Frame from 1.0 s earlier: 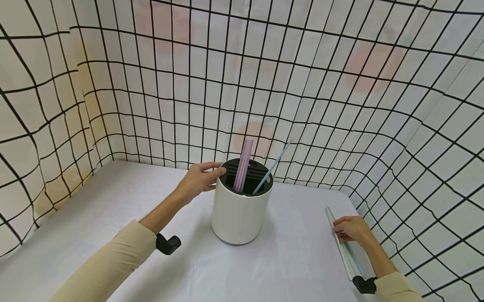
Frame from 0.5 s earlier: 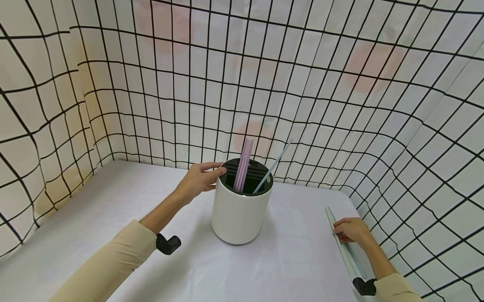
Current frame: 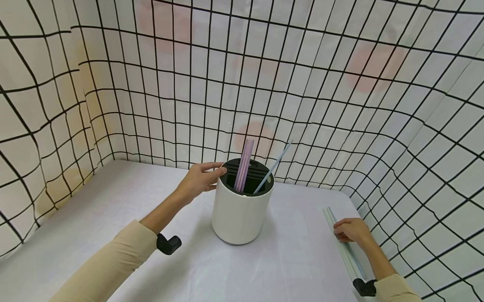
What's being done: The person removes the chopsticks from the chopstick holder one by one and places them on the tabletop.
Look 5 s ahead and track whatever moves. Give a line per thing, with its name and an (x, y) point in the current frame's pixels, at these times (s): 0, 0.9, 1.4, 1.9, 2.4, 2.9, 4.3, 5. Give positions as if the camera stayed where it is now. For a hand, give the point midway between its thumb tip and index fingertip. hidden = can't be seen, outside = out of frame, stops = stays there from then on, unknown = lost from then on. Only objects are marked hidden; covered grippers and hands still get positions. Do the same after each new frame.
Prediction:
light blue chopstick: (272, 169) (272, 169) (272, 169) (272, 169) (272, 169) (272, 169) (315, 154) (325, 181)
right hand: (337, 228) (315, 200) (296, 181) (282, 169) (275, 170) (273, 172) (324, 148) (334, 172)

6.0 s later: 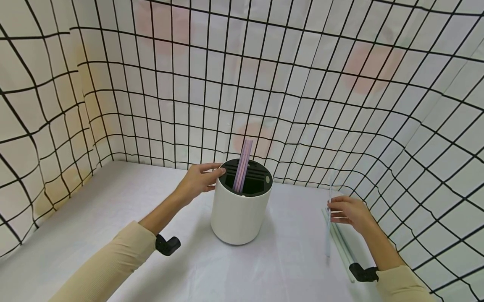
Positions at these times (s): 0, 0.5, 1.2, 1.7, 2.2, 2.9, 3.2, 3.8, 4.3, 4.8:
light blue chopstick: (329, 217) (332, 230) (333, 240) stops
right hand: (331, 202) (332, 214) (331, 225) (330, 227) (330, 227) (330, 228) (330, 228) (328, 217) (307, 194) (282, 173)

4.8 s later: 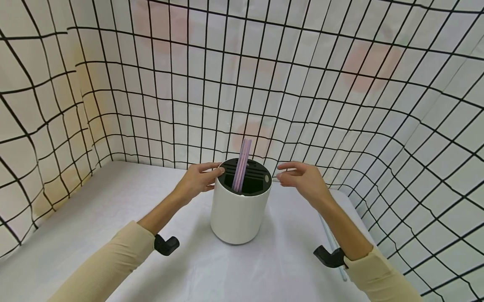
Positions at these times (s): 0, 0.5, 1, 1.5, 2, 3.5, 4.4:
purple chopstick: (244, 167) (244, 167) (244, 167) (245, 167) (245, 167) (296, 152) (317, 195)
right hand: (281, 172) (257, 168) (248, 170) (247, 171) (248, 170) (308, 141) (322, 178)

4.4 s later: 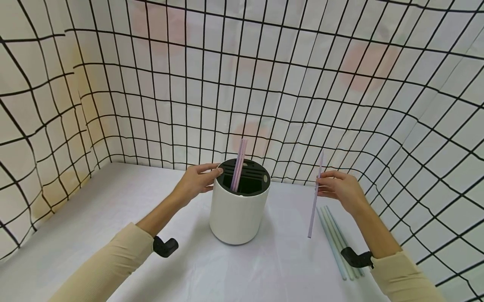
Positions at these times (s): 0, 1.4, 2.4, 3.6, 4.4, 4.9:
purple chopstick: (315, 195) (326, 235) (324, 240) stops
right hand: (321, 178) (323, 217) (323, 223) (322, 214) (284, 174) (255, 165)

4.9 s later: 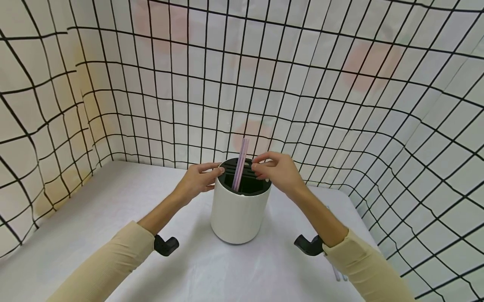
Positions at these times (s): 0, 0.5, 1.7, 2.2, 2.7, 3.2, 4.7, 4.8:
pink chopstick: (242, 165) (242, 166) (253, 160) (270, 157) (297, 152) (305, 171) (320, 238) (320, 239)
right hand: (257, 165) (245, 170) (255, 161) (281, 145) (311, 137) (316, 154) (316, 216) (317, 218)

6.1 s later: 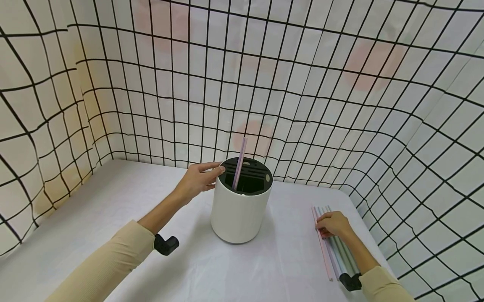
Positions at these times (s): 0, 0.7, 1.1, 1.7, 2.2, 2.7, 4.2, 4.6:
pink chopstick: (321, 242) (321, 242) (331, 270) stops
pink chopstick: (241, 164) (241, 164) (241, 164) (241, 164) (241, 164) (241, 164) (269, 157) (287, 156)
right hand: (319, 224) (320, 221) (310, 198) (277, 167) (248, 167) (242, 171) (278, 146) (302, 142)

